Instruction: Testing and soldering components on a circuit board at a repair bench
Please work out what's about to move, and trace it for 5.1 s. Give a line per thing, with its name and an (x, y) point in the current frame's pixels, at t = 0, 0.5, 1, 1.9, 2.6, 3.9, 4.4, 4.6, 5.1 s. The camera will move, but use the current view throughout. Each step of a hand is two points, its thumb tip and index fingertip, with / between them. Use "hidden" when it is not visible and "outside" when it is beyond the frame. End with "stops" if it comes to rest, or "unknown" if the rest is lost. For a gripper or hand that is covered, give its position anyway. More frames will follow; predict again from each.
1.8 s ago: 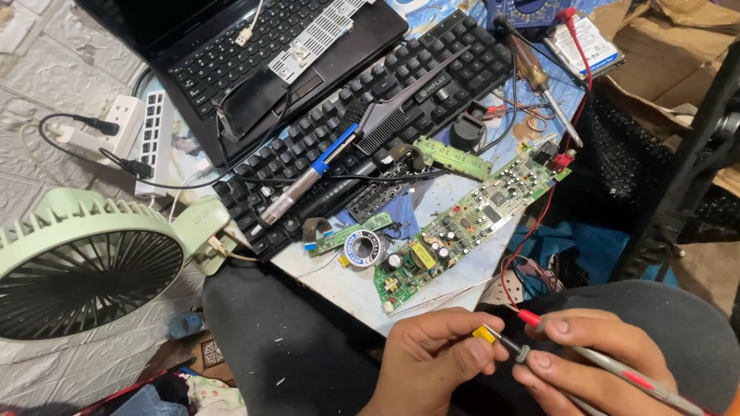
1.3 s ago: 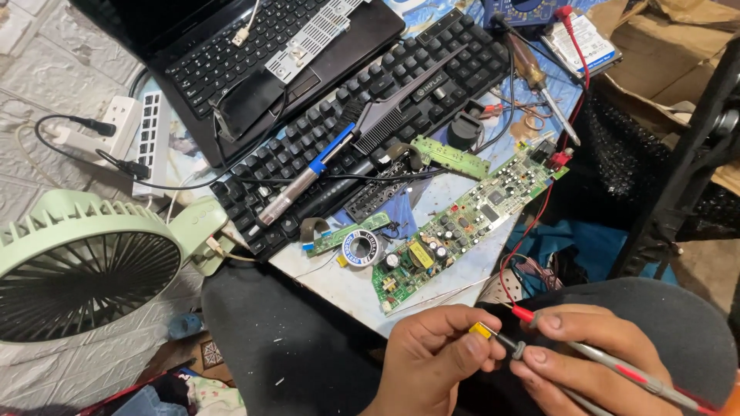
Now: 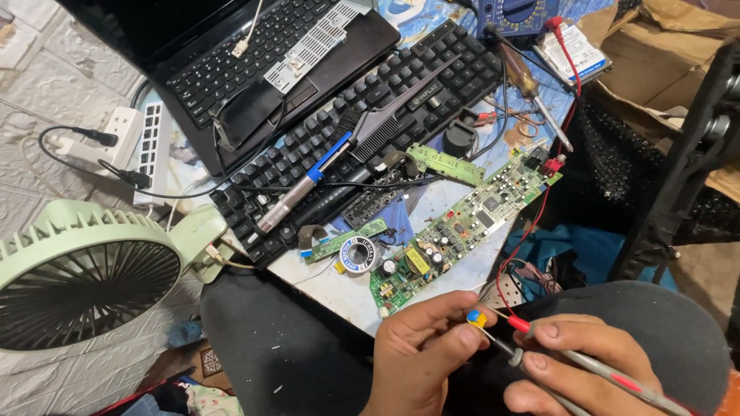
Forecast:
small yellow and blue component: (476, 318) (481, 322) (482, 326) (481, 326) (472, 331) (473, 342) (452, 315) (429, 237) hidden
pair of red and black multimeter probes: (575, 372) (574, 374) (575, 377) (574, 377) (574, 375) (574, 383) (614, 356) (614, 307) (619, 275)
blue analog multimeter: (512, 16) (512, 16) (512, 16) (512, 16) (512, 16) (512, 16) (512, 16) (512, 16) outside
left hand: (477, 332)/(475, 297) (481, 335)/(480, 310) (482, 337)/(481, 312) (482, 336)/(481, 310) (462, 318)/(476, 314) (466, 329)/(482, 328) (447, 303)/(460, 305) (427, 202)/(430, 230) outside
right hand: (511, 391)/(529, 351) (518, 396)/(535, 338) (518, 390)/(524, 354) (511, 379)/(524, 352) (518, 404)/(529, 367) (514, 410)/(523, 378) (570, 370)/(583, 342) (579, 314)/(589, 317) (598, 293)/(603, 266)

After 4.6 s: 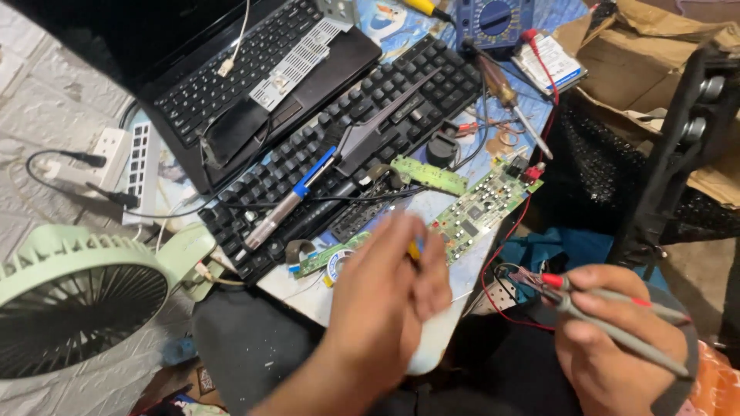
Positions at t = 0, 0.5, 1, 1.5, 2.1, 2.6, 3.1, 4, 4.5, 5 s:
pair of red and black multimeter probes: (599, 311) (604, 279) (609, 288) (615, 281) (619, 281) (610, 280) (613, 291) stops
blue analog multimeter: (491, 22) outside outside outside outside outside outside outside outside outside
left hand: (412, 214)/(416, 241) outside (482, 26)/(490, 11) (467, 22)/(502, 15) (472, 26)/(507, 23) (465, 26)/(496, 11) (469, 30)/(498, 15) (480, 22)/(499, 17) (487, 14)/(499, 24) (490, 19)/(496, 19)
right hand: (566, 319)/(575, 322) (585, 297)/(588, 270) (599, 303)/(594, 277) (608, 303)/(605, 273) (614, 301)/(607, 272) (607, 303)/(599, 276) (611, 312)/(594, 286) (620, 308)/(604, 286) (609, 313)/(598, 285) (614, 310)/(600, 284)

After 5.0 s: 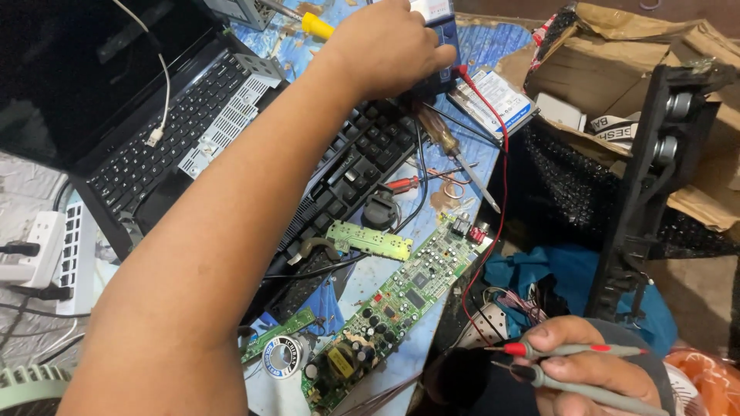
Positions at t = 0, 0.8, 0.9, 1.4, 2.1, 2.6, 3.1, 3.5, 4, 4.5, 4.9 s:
small yellow and blue component: hidden hidden hidden hidden hidden hidden hidden (406, 356) (414, 364) (434, 369) (439, 375)
pair of red and black multimeter probes: (569, 367) (554, 360) (549, 365) (538, 380) (544, 415) outside (530, 415) (527, 404) stops
blue analog multimeter: (430, 25) (409, 45) stops
left hand: (422, 58)/(430, 56) (406, 311)/(438, 304) (416, 348)/(441, 332) (450, 368)/(454, 368) (444, 374)/(456, 385) (446, 396)/(461, 388) (438, 394)/(457, 410) (403, 358)/(434, 333) (411, 360)/(443, 353) (423, 370)/(447, 345) (427, 374)/(454, 353)
right hand: (567, 394)/(552, 359) (521, 372)/(536, 345) (515, 381)/(530, 355) (497, 385)/(511, 371) (491, 413)/(503, 414) outside/(500, 407) outside outside/(503, 415) outside outside/(499, 405) outside

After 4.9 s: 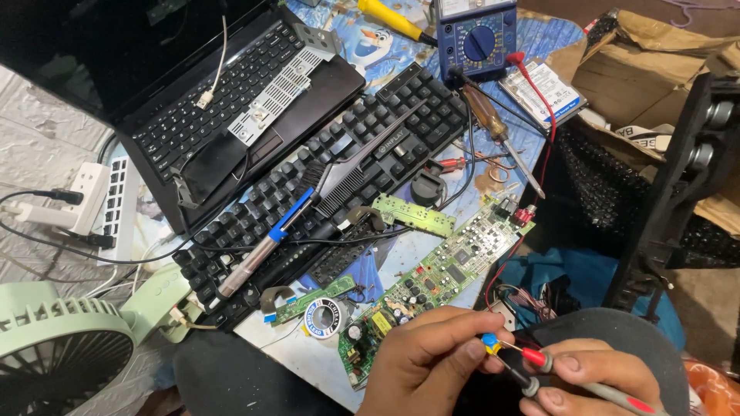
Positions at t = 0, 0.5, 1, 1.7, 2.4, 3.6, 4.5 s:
small yellow and blue component: (491, 343) (490, 345) (493, 345) (483, 330) (488, 335) (478, 339) (485, 344)
left hand: (482, 340)/(506, 324) (482, 341)/(505, 325) (483, 340)/(506, 327) (486, 342)/(485, 326) (498, 352)/(485, 335) (473, 339)/(481, 318) (479, 344)/(490, 330)
right hand: (518, 410)/(538, 394) (520, 412)/(541, 390) (526, 412)/(546, 386) (516, 395)/(542, 385) (515, 390)/(530, 381) (517, 412)/(535, 387) (520, 408)/(538, 376)

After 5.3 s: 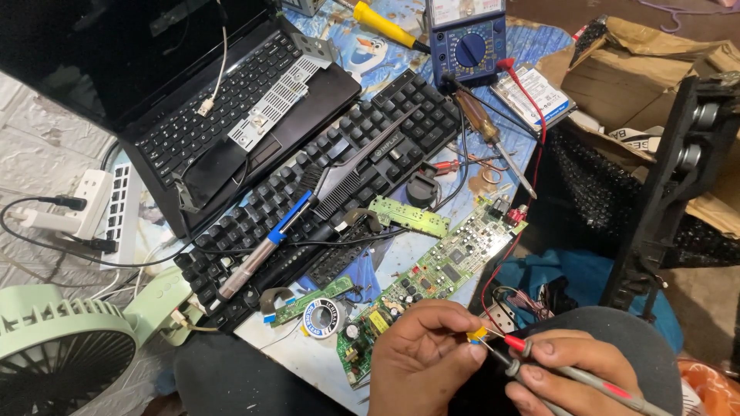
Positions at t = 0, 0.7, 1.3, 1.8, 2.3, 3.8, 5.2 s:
small yellow and blue component: (476, 335) (476, 335) hidden hidden (317, 394) hidden hidden
pair of red and black multimeter probes: (560, 379) (559, 379) (549, 372) (506, 387) (493, 394) outside outside
left hand: (481, 346)/(467, 325) (481, 348)/(466, 327) outside outside/(390, 413) (312, 393)/(325, 381) (355, 415)/(356, 398) (356, 411)/(354, 403)
right hand: (505, 384)/(527, 369) (513, 378)/(525, 368) (510, 383)/(525, 363) (473, 394)/(475, 373) (449, 397)/(453, 377) outside outside/(384, 414)

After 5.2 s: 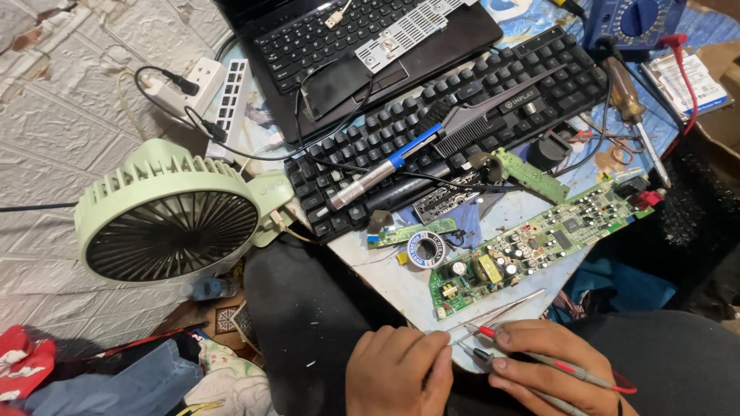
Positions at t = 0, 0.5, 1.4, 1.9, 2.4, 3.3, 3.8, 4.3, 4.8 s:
small yellow and blue component: hidden (443, 337) (477, 350) (487, 353) (491, 357) (547, 237) hidden hidden hidden
pair of red and black multimeter probes: (539, 370) (549, 370) (566, 388) (571, 392) (579, 393) (705, 317) (705, 320) (657, 325) (713, 324)
blue analog multimeter: (635, 22) (635, 22) (635, 22) (635, 22) (635, 22) (635, 22) outside outside outside
left hand: (447, 346)/(446, 339) (443, 341)/(444, 324) (478, 355)/(482, 335) (489, 361)/(491, 335) (490, 359)/(493, 336) (549, 249)/(572, 227) (645, 25)/(645, 12) (634, 8)/(635, 12) (694, 40)/(671, 41)
right hand: (495, 386)/(489, 352) (506, 385)/(511, 359) outside/(525, 383) outside/(529, 379) (534, 415)/(536, 390) (648, 312)/(674, 286) (659, 327)/(675, 295) (637, 359)/(639, 308) (670, 334)/(677, 301)

